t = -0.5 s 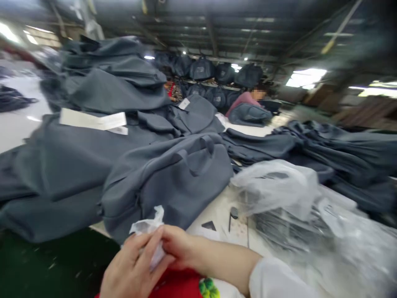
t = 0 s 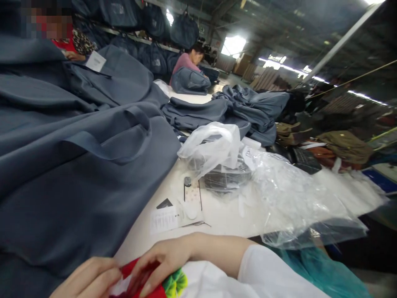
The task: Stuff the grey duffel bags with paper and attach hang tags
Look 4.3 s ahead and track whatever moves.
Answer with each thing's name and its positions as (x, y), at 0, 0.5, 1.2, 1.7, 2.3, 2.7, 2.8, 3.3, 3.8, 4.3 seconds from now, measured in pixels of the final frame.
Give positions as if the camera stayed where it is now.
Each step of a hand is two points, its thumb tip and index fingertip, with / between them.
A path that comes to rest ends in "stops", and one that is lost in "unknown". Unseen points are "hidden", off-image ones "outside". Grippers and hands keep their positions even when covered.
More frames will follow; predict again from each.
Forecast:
crumpled white paper: (98, 279) (136, 279) hidden hidden hidden hidden hidden hidden hidden hidden
black and white hang tags: (164, 216) (164, 216) (185, 216) (171, 219) (159, 221) (168, 246) (168, 247) (175, 264) (172, 271) (158, 235)
right hand: outside (189, 214)/(191, 199) (193, 198)/(184, 200) (183, 226)/(175, 216) (177, 193)/(164, 213) (162, 211)/(155, 211) (159, 215)/(153, 212) (150, 255)/(135, 249) (151, 262)/(148, 249) (159, 218)/(151, 222)

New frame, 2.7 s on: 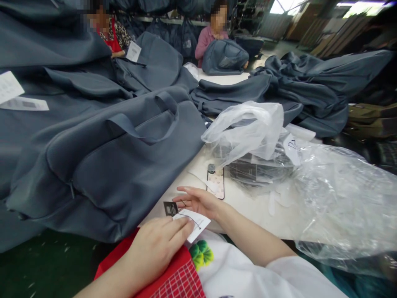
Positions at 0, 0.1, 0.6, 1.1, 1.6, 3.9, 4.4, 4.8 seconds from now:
black and white hang tags: (188, 221) (188, 222) (192, 237) (187, 243) (177, 210) hidden hidden hidden
left hand: (181, 233)/(192, 225) (183, 237)/(193, 228) (183, 259)/(195, 243) (171, 277)/(187, 255) (159, 228)/(169, 218) unknown
right hand: (184, 190)/(178, 189) (181, 193)/(177, 189) (172, 223)/(161, 216) (172, 229)/(171, 218) (180, 194)/(174, 196) unknown

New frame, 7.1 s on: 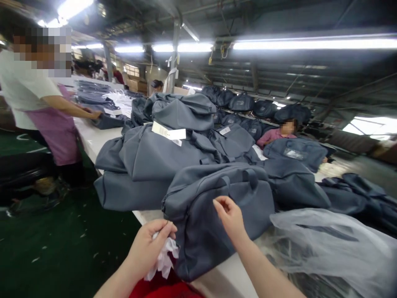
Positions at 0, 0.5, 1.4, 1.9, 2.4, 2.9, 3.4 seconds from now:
grey duffel bag: (217, 215) (237, 219) (228, 214) (228, 221) (226, 219) (223, 222) (225, 215)
crumpled white paper: (164, 255) (205, 174) (214, 182) (217, 185) (229, 202) (220, 197) (167, 185)
black and white hang tags: hidden (193, 192) (200, 198) (203, 200) (237, 221) (230, 206) (231, 204)
left hand: (173, 222)/(176, 235) (232, 169)/(223, 177) unknown
right hand: (217, 200)/(217, 202) (233, 166)/(224, 160) (240, 166)/(237, 167) (254, 193)/(239, 182) (238, 237)/(223, 204) (242, 205)/(237, 202) (252, 235)/(246, 238)

